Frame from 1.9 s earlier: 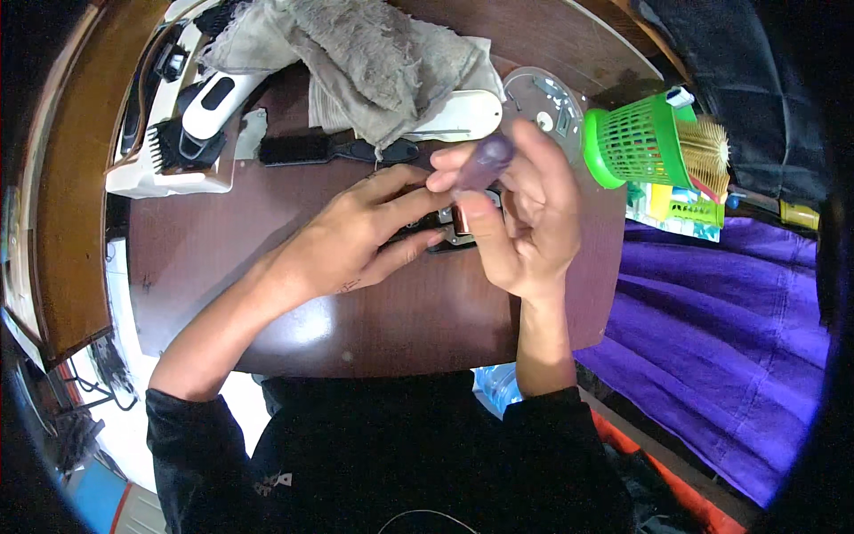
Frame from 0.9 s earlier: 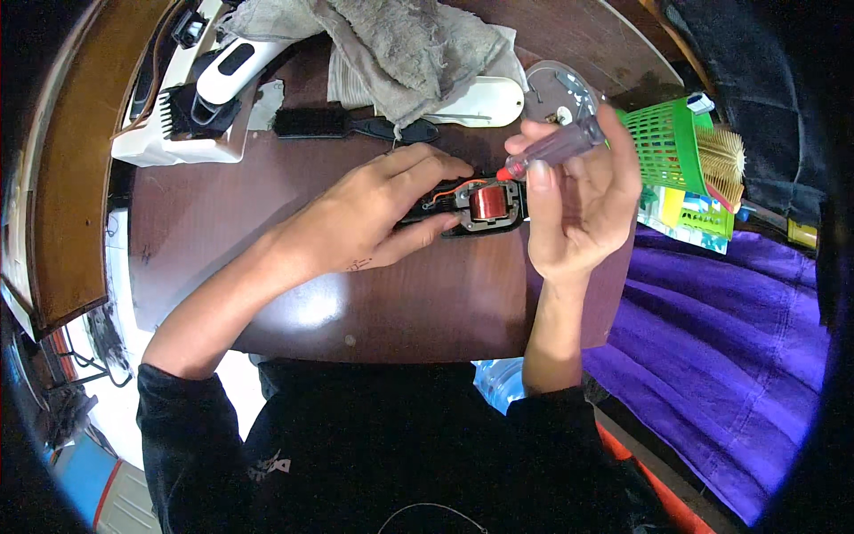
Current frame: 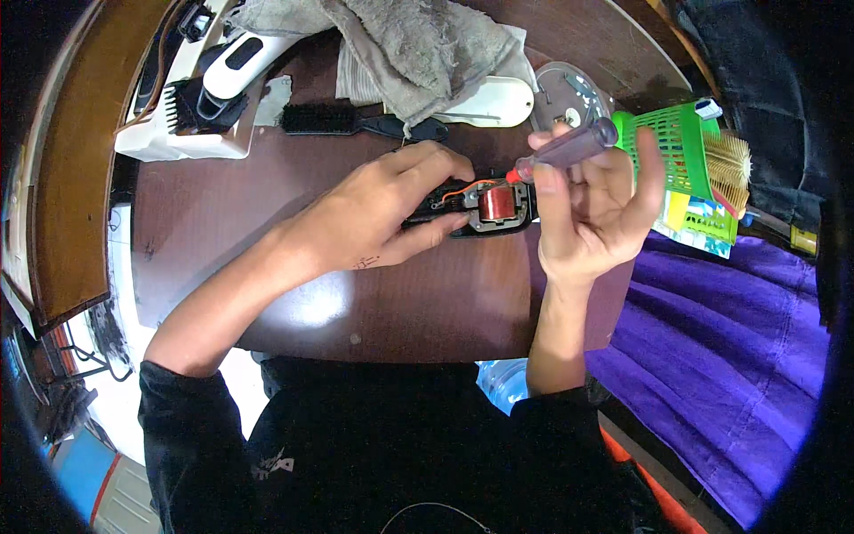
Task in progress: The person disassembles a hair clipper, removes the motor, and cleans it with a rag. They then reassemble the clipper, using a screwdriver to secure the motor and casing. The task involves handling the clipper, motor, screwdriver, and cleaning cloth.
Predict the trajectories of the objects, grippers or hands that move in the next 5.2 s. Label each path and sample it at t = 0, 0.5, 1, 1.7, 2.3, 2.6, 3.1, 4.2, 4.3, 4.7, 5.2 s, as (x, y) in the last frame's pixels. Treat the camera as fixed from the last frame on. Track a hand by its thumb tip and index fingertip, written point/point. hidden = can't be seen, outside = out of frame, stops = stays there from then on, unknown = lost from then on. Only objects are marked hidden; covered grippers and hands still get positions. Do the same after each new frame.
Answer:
screwdriver with clear purple handle: (550, 156) (554, 156) (557, 154) (555, 154) (550, 146) (555, 154) (556, 167) (549, 170) (553, 168) (548, 159) (542, 172)
right hand: (520, 175)/(612, 119) (517, 169)/(616, 119) (533, 160)/(632, 115) (537, 166)/(622, 109) (539, 159)/(621, 95) (529, 163)/(625, 109) (532, 169)/(627, 115) (516, 179)/(621, 121) (527, 172)/(627, 123) (531, 166)/(635, 120) (494, 196)/(626, 134)

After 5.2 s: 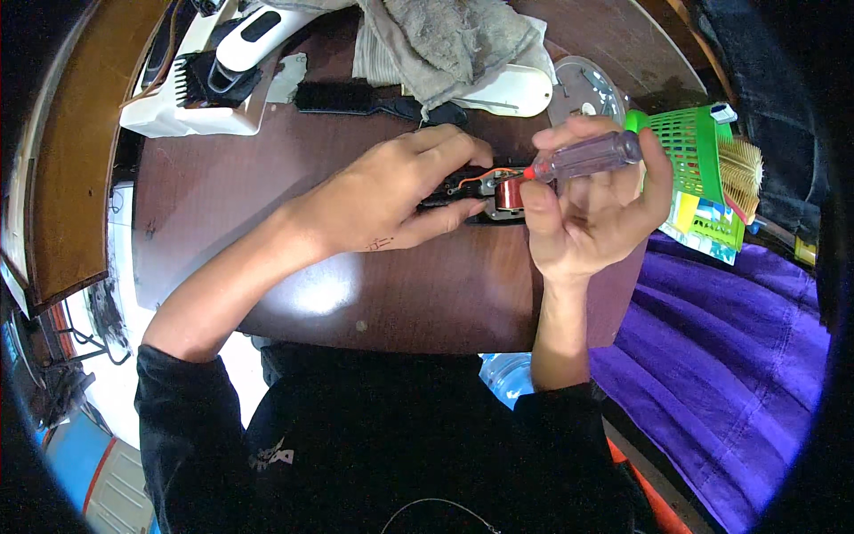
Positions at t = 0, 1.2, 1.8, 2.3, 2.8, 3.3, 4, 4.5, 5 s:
screwdriver with clear purple handle: (566, 162) (605, 159) (611, 151) (593, 153) (582, 152) (587, 151) (594, 153) (609, 150) (606, 146)
small metal screw: hidden hidden hidden hidden (466, 185) (471, 183) (467, 180) (500, 161) (538, 135)
left hand: (468, 211)/(485, 161) (467, 214)/(487, 180) (465, 191)/(471, 174) (451, 195)/(469, 173) (458, 191)/(463, 170) (459, 193)/(469, 174) (466, 194)/(462, 179) (508, 169)/(503, 152) (551, 134)/(558, 112)
right hand: (517, 183)/(649, 130) (612, 151)/(678, 116) (618, 135)/(648, 112) (593, 138)/(616, 103) (583, 135)/(604, 100) (587, 136)/(609, 101) (596, 136)/(615, 101) (619, 132)/(635, 106) (614, 126)/(626, 103)

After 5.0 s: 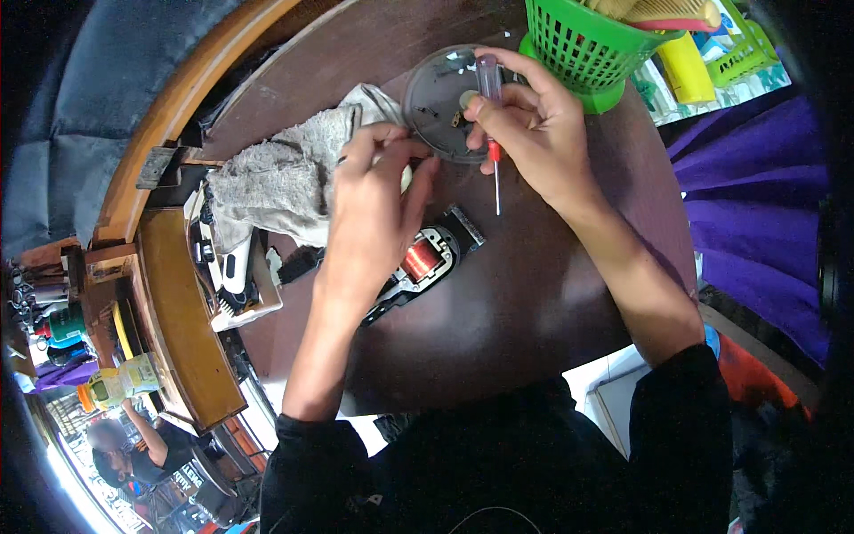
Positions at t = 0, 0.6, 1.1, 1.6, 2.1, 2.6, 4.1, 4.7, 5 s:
screwdriver with clear purple handle: (492, 128) (494, 130) (492, 131) (494, 132) (501, 128) (511, 121) (470, 177) stops
copper coil clipper motor: (420, 259) (421, 260) (419, 261) (383, 282) (321, 336) (322, 329) (323, 320) stops
frayed gray cleaning rag: (280, 180) (280, 180) (280, 180) (280, 180) (280, 180) (280, 180) (330, 225) (346, 226) (347, 225)
small metal screw: (416, 192) (449, 132) (449, 132) (449, 132) (449, 132) (449, 132) hidden hidden hidden
left hand: (431, 176)/(418, 155) (430, 284)/(407, 243) (413, 280)/(404, 238) (378, 306)/(356, 262) (322, 355)/(299, 327) (328, 347)/(304, 322) (461, 275)/(425, 248) (464, 274)/(443, 251) (464, 272)/(441, 244)
right hand: (471, 108)/(475, 63) (472, 106)/(476, 62) (470, 111)/(474, 66) (474, 107)/(475, 64) (479, 105)/(482, 62) (492, 96)/(490, 56) (460, 183)/(436, 146) stops

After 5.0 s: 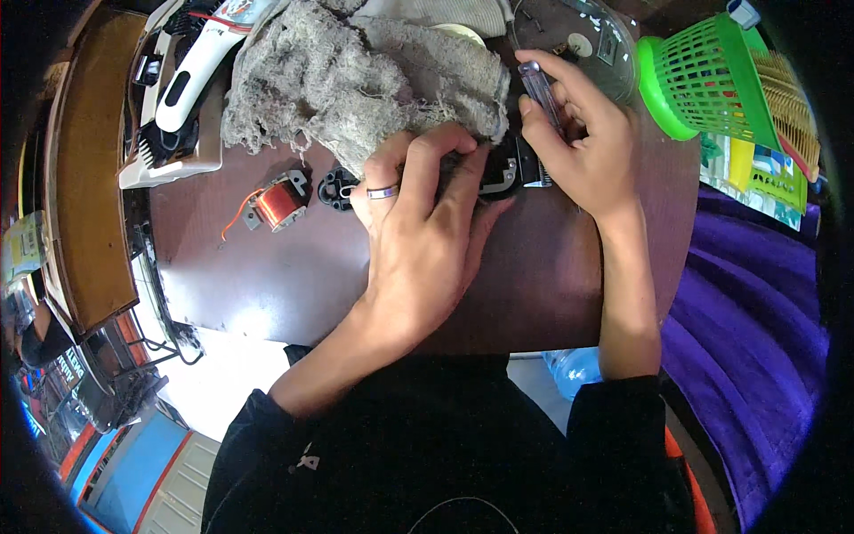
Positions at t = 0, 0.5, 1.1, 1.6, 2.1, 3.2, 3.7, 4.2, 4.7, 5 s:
left hand: (487, 205)/(485, 161) (488, 208)/(496, 153) (491, 213)/(502, 160) (483, 206)/(495, 142) (483, 213)/(486, 150) (468, 205)/(497, 149) (471, 198)/(503, 146) (473, 199)/(494, 153) (477, 206)/(494, 159) (411, 173)/(427, 144)

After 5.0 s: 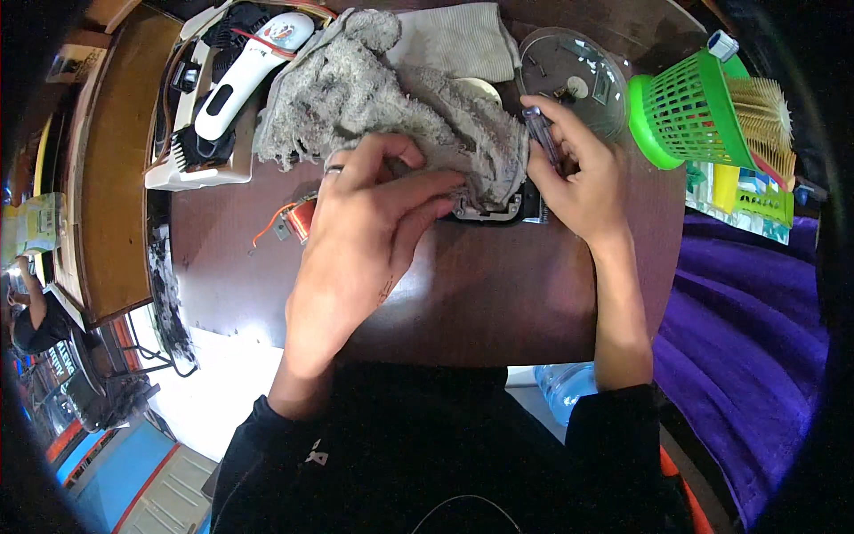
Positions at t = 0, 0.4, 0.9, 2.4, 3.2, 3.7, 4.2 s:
screwdriver with clear purple handle: (546, 143) (542, 143) (542, 143) (543, 138) (528, 166) stops
frayed gray cleaning rag: (387, 113) (363, 90) (371, 113) (347, 91) (318, 111) (315, 126) (340, 136)
left hand: (431, 198)/(446, 173) (298, 113)/(305, 96) (359, 138)/(353, 116) (309, 119)/(305, 95) (350, 224)/(331, 170) (327, 239)/(303, 193) (329, 250)/(266, 190)
right hand: (532, 150)/(531, 103) (528, 149)/(530, 104) (528, 149)/(529, 105) (524, 143)/(534, 98) (397, 209)/(412, 161) (400, 169)/(407, 145) (461, 160)/(429, 137)

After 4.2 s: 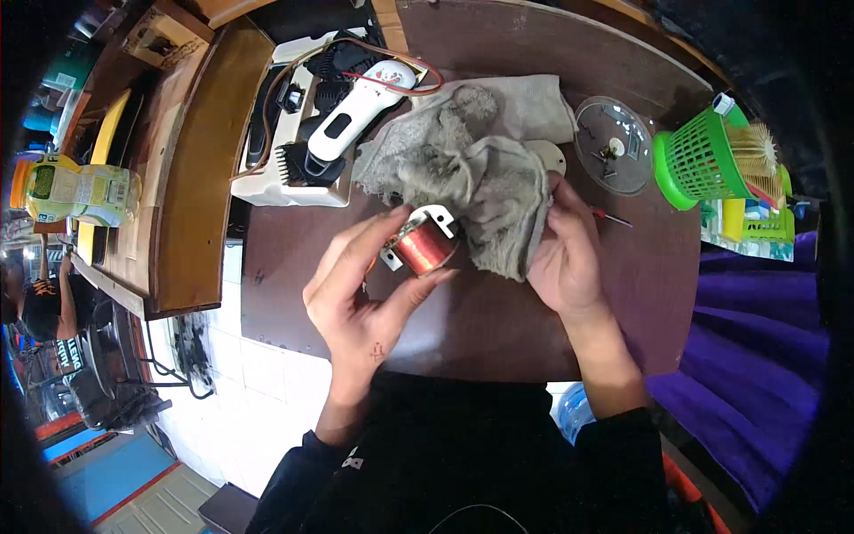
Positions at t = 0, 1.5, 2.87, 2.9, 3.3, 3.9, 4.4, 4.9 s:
copper coil clipper motor: (423, 244) (480, 262) (457, 248) (460, 249) (473, 251) (457, 246) stops
frayed gray cleaning rag: (460, 176) (463, 180) (489, 186) (491, 187) (494, 182) (457, 172) (447, 170) (450, 167)
left hand: (443, 268)/(401, 211) (485, 283)/(469, 226) (366, 253)/(463, 222) (376, 256)/(466, 225) (478, 297)/(460, 214) (482, 275)/(436, 212) (469, 263)/(436, 215) (470, 262)/(437, 217)
right hand: (553, 203)/(529, 185) (521, 222)/(512, 206) (543, 227)/(530, 186) (541, 231)/(528, 188) (562, 269)/(535, 205) (509, 268)/(520, 210) (523, 240)/(512, 224) (508, 259)/(507, 236)

